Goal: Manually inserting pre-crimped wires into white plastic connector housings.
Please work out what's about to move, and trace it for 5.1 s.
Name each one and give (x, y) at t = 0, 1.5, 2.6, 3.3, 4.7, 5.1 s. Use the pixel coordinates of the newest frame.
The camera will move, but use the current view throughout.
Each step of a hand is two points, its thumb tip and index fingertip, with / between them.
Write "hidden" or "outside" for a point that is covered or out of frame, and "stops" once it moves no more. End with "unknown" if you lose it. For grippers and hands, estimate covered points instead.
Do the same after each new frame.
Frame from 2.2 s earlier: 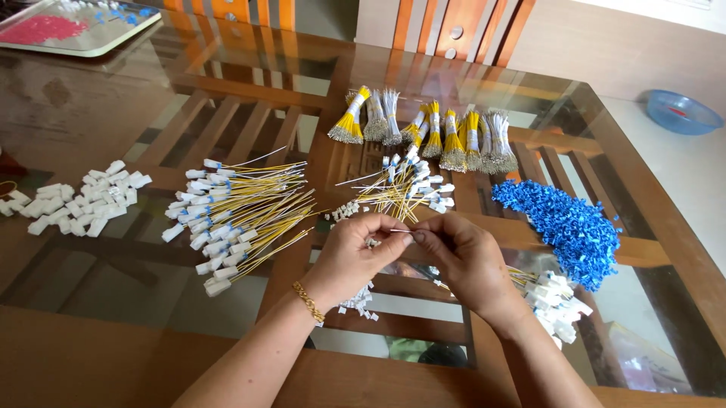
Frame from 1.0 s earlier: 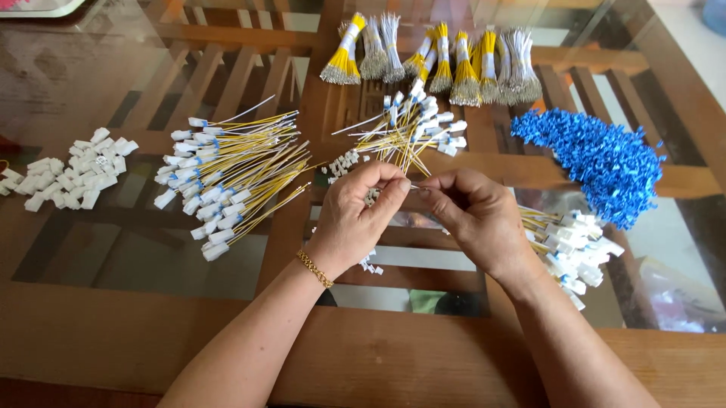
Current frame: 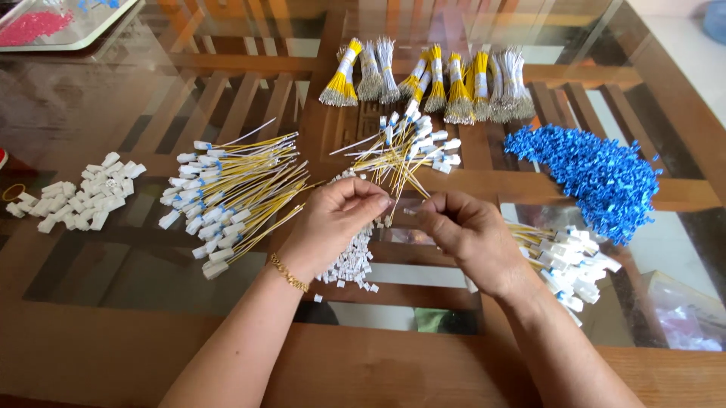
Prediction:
yellow and white wire pair with white plug: (413, 212) (414, 216) (505, 295) (505, 295) hidden hidden
yellow and white wire pair with white plug: hidden hidden hidden hidden (439, 212) (397, 210)
left hand: (382, 204)/(386, 202) (399, 207)/(408, 207) (364, 181)/(359, 179) (413, 180)/(413, 177) (388, 222)/(394, 219) (383, 214)/(390, 217)
right hand: (424, 223)/(420, 229) (414, 227)/(415, 228) (440, 195)/(442, 192) (514, 256)/(532, 260) (509, 213)/(498, 206) (406, 225)/(400, 211)

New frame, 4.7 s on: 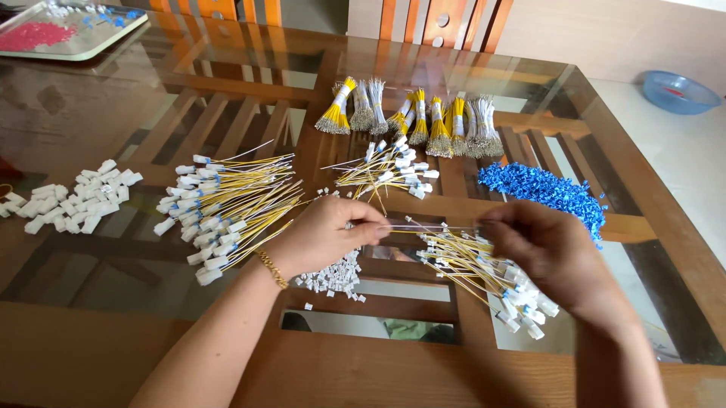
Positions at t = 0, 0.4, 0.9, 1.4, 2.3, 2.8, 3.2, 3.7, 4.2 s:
yellow and white wire pair with white plug: (429, 228) (392, 223) (393, 220) (394, 227) (392, 232) (394, 232) (397, 237) stops
left hand: (384, 235)/(389, 233) (380, 227)/(385, 231) (374, 212)/(380, 219) (379, 225)/(384, 225) (380, 225)/(383, 232) (367, 240)/(366, 233) (377, 228)/(380, 227) (382, 227)/(393, 226) (383, 233)/(392, 228)
right hand: (490, 231)/(481, 225) (400, 237)/(395, 225) (401, 231)/(402, 237) (399, 236)/(399, 243) (397, 241)/(399, 239) (401, 240)/(399, 246) (401, 243)/(398, 249) stops

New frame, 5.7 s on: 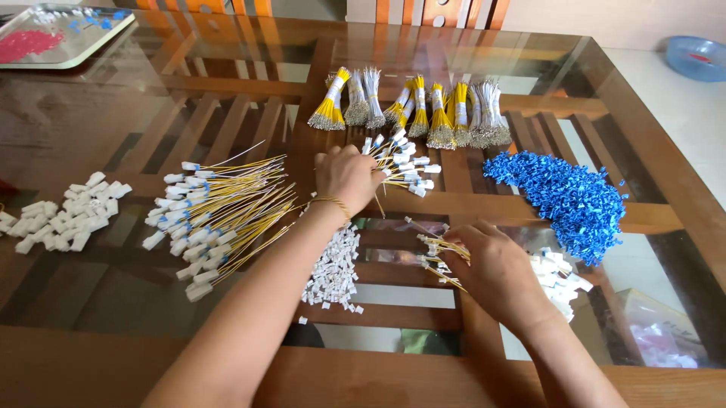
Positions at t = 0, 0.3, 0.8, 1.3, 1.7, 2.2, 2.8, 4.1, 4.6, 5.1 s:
yellow and white wire pair with white plug: (447, 275) (480, 303) (480, 303) hidden hidden hidden hidden hidden hidden hidden
yellow and white wire pair with white plug: hidden hidden (406, 215) (411, 241) (411, 251) (421, 245) (385, 238) (395, 239) (434, 266) (403, 237)
left hand: (381, 177)/(375, 171) (371, 166)/(373, 169) (403, 228)/(408, 207) (373, 244)/(379, 247) (398, 257)/(405, 257) (361, 253)/(367, 248) (374, 245)/(382, 242) (371, 254)/(367, 232) (373, 290)/(361, 294) (380, 235)/(392, 223)
right hand: (449, 259)/(448, 243) (447, 244)/(451, 235) (407, 221)/(410, 211) (460, 242)/(453, 231) (429, 260)/(428, 246) (500, 245)/(487, 241) (397, 242)/(394, 245) (404, 247)/(403, 246) (413, 238)/(408, 244) (405, 241)/(405, 254)

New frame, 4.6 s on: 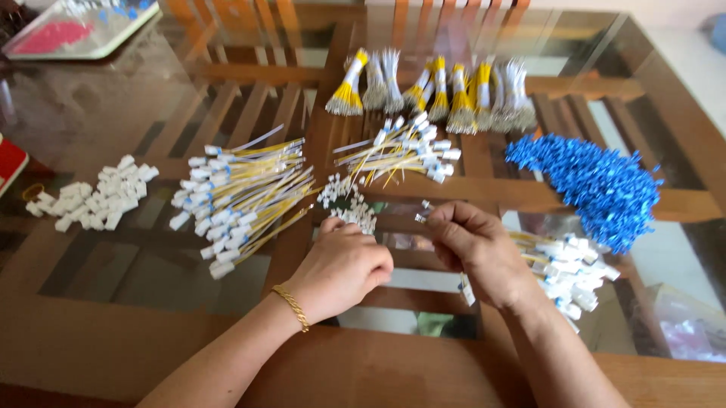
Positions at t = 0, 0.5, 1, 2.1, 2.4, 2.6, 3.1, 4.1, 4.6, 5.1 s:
yellow and white wire pair with white plug: (451, 252) (420, 222) (415, 224) (413, 228) (428, 234) hidden hidden hidden hidden hidden
yellow and white wire pair with white plug: hidden hidden hidden hidden hidden hidden hidden (437, 240) (400, 226) (397, 218)
left hand: (389, 275)/(377, 278) (397, 220)/(409, 208) (400, 225)/(412, 213) (402, 229)/(414, 218) (413, 229)/(431, 216) (411, 153)/(418, 147) (418, 145)/(417, 145) (403, 238)/(409, 241) (390, 232)/(395, 230) (391, 231)/(394, 224)
right hand: (431, 223)/(426, 229) (423, 226)/(422, 239) (422, 232)/(419, 238) (418, 235)/(418, 239) (434, 242)/(438, 245) (477, 236)/(481, 230) (501, 190)/(501, 176) (476, 253)/(480, 228) (410, 234)/(408, 221) (408, 216)/(404, 228)

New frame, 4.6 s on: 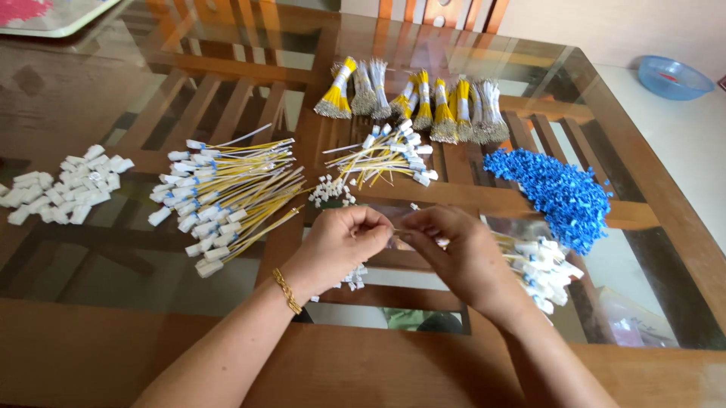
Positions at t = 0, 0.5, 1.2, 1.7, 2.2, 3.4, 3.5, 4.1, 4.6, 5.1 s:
yellow and white wire pair with white plug: (397, 231) (390, 217) (391, 223) (400, 226) (402, 225) (395, 227) (396, 228) (404, 228) stops
left hand: (387, 237)/(391, 235) (388, 237)/(390, 230) (384, 225)/(385, 232) (367, 247)/(359, 239) (357, 244)/(354, 243) (385, 232)/(389, 230) (383, 233)/(389, 228) (380, 233)/(386, 226) (381, 234)/(388, 227) (385, 238)/(392, 232)
right hand: (406, 239)/(405, 227) (402, 223)/(398, 234) (393, 238)/(395, 236) (400, 235)/(400, 242) (403, 235)/(402, 241) (395, 241)/(397, 247) (394, 240)/(394, 245) (405, 241)/(402, 249) (404, 248)/(401, 250) (404, 249)/(405, 252)

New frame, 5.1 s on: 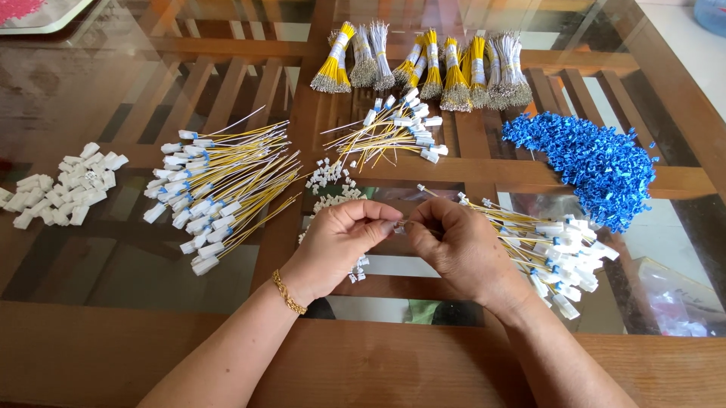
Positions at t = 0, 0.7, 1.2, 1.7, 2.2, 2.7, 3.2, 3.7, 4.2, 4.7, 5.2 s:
yellow and white wire pair with white plug: (405, 222) (432, 217) (429, 281) stops
yellow and white wire pair with white plug: hidden hidden hidden (384, 138) (414, 207) (381, 204) (395, 200) (397, 208) stops
left hand: (390, 223)/(397, 215) (381, 212)/(394, 194) (353, 189)/(361, 171) (328, 163)/(308, 122) (382, 216)/(388, 219) (379, 210)/(382, 209) (370, 208)/(376, 206) (374, 207)/(379, 206) (379, 205)/(386, 214) stops
right hand: (411, 233)/(413, 236) (444, 221)/(451, 217) (423, 118)/(414, 113) (407, 120)/(408, 113) (457, 198)/(448, 192) (392, 210)/(382, 196) (413, 208)/(408, 204) (412, 214)/(405, 216) (400, 216)/(398, 215) (399, 219)/(396, 222) (401, 220)/(397, 224)

